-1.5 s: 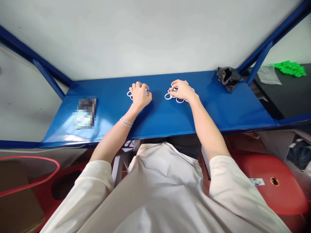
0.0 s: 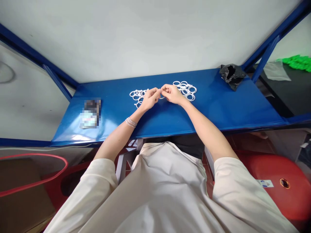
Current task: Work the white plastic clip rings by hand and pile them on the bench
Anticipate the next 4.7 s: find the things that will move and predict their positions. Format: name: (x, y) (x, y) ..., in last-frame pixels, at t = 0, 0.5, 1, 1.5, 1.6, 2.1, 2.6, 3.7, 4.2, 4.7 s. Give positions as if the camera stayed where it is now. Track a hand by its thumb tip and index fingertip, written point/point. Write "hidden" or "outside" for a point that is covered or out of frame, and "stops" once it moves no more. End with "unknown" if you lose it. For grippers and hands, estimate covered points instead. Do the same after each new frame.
white plastic clip ring: (161, 95) (163, 95) (163, 95) (159, 88) (159, 89) (159, 90) (158, 92) (153, 94) hidden hidden
left hand: (162, 88)/(157, 97) (165, 89)/(156, 99) (165, 91)/(157, 100) (162, 86)/(160, 89) (160, 85)/(159, 87) (158, 85)/(161, 86) (159, 85)/(160, 90) (157, 86)/(154, 92) (158, 89)/(152, 89) (154, 92)/(152, 92)
right hand: (155, 89)/(163, 93) (154, 78)/(166, 91) (156, 77)/(166, 93) (158, 81)/(163, 88) (156, 85)/(161, 89) (153, 93)/(161, 95) (154, 96)/(164, 98) (165, 76)/(168, 88) (167, 78)/(171, 89) (165, 89)/(168, 91)

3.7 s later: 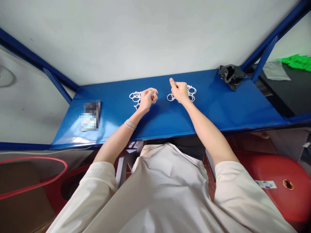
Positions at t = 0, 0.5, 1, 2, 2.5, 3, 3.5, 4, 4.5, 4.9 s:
white plastic clip ring: (171, 98) (171, 98) (168, 95) (162, 95) (163, 96) (161, 95) (160, 91) (157, 93) (155, 92) hidden
left hand: (156, 88)/(154, 94) (157, 91)/(151, 90) (154, 93)/(152, 94) (161, 91)/(159, 93) (164, 88)/(158, 97) (165, 84)/(155, 96) (162, 87)/(159, 89) (161, 84)/(159, 86) (161, 84)/(157, 90) (155, 84)/(150, 88)
right hand: (165, 77)/(168, 89) (166, 80)/(171, 90) (165, 91)/(168, 92) (157, 93)/(165, 96) (155, 92)/(165, 97) (157, 88)/(166, 93) (156, 91)/(162, 93) (157, 96)/(161, 94) (158, 98)/(161, 97) (160, 90)/(164, 90)

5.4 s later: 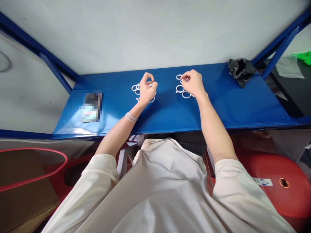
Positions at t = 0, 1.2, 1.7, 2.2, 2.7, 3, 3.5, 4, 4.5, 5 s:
white plastic clip ring: (185, 80) (166, 87) (170, 89) (173, 85) (165, 84) (165, 85) (166, 85) (163, 87) (158, 88) hidden
left hand: (158, 83)/(153, 81) (169, 87)/(164, 88) (172, 89)/(168, 94) (172, 86)/(167, 94) (167, 82)/(163, 88) (165, 80)/(162, 89) (167, 82)/(162, 88) (164, 80)/(163, 85) (159, 77)/(158, 89) unknown
right hand: (181, 81)/(179, 80) (164, 83)/(168, 85) (163, 80)/(167, 88) (164, 74)/(163, 87) (160, 84)/(167, 88) (160, 83)/(165, 86) (161, 83)/(165, 86) (160, 87)/(162, 89) (165, 83)/(166, 85) (183, 71)/(183, 74)

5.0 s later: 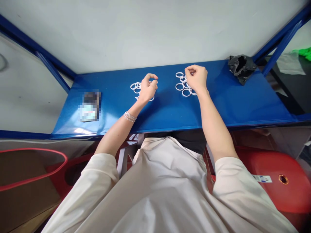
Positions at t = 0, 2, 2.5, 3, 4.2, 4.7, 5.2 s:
white plastic clip ring: hidden (164, 84) (163, 84) (163, 84) (160, 82) (156, 84) hidden

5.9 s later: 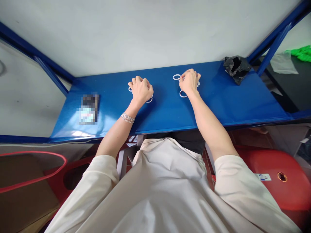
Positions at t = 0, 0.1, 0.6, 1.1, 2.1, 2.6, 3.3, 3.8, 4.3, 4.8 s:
white plastic clip ring: (177, 77) (176, 78) (163, 89) (165, 88) (169, 88) (170, 87) (163, 83) (162, 84) (160, 82) (154, 87)
left hand: (152, 84)/(150, 84) (154, 85)/(152, 84) (165, 92)/(162, 90) (166, 90)/(163, 91) (171, 89)/(164, 95) (171, 89)/(164, 96) (165, 81)/(159, 91) (165, 81)/(158, 88) (162, 76)/(161, 86) (157, 76)/(152, 91)
right hand: (177, 73)/(178, 76) (178, 73)/(178, 77) (166, 83)/(166, 85) (162, 87)/(162, 87) (158, 81)/(164, 93) (159, 75)/(161, 90) (159, 82)/(164, 83) (158, 84)/(161, 85) (160, 86)/(161, 84) (161, 87)/(162, 87)

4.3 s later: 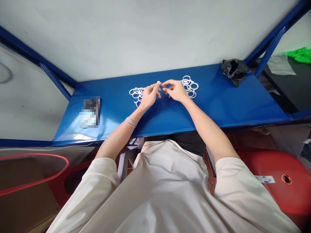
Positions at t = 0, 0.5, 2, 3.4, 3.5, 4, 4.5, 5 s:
white plastic clip ring: (159, 85) (154, 90) hidden hidden hidden hidden hidden hidden
white plastic clip ring: hidden hidden (161, 87) (162, 88) (161, 86) (163, 91) (166, 91) (170, 88)
left hand: (162, 80)/(161, 89) (156, 80)/(152, 94) (160, 85)/(159, 87) (162, 84)/(160, 92) (162, 83)/(160, 88) (162, 84)/(161, 88) (163, 92)/(164, 90) (163, 93)/(164, 90)
right hand: (160, 88)/(160, 87) (161, 89)/(161, 89) (161, 92)/(163, 92) (159, 77)/(166, 88) (158, 81)/(163, 88) (157, 83)/(165, 89) (163, 85)/(165, 92) (165, 77)/(170, 87)

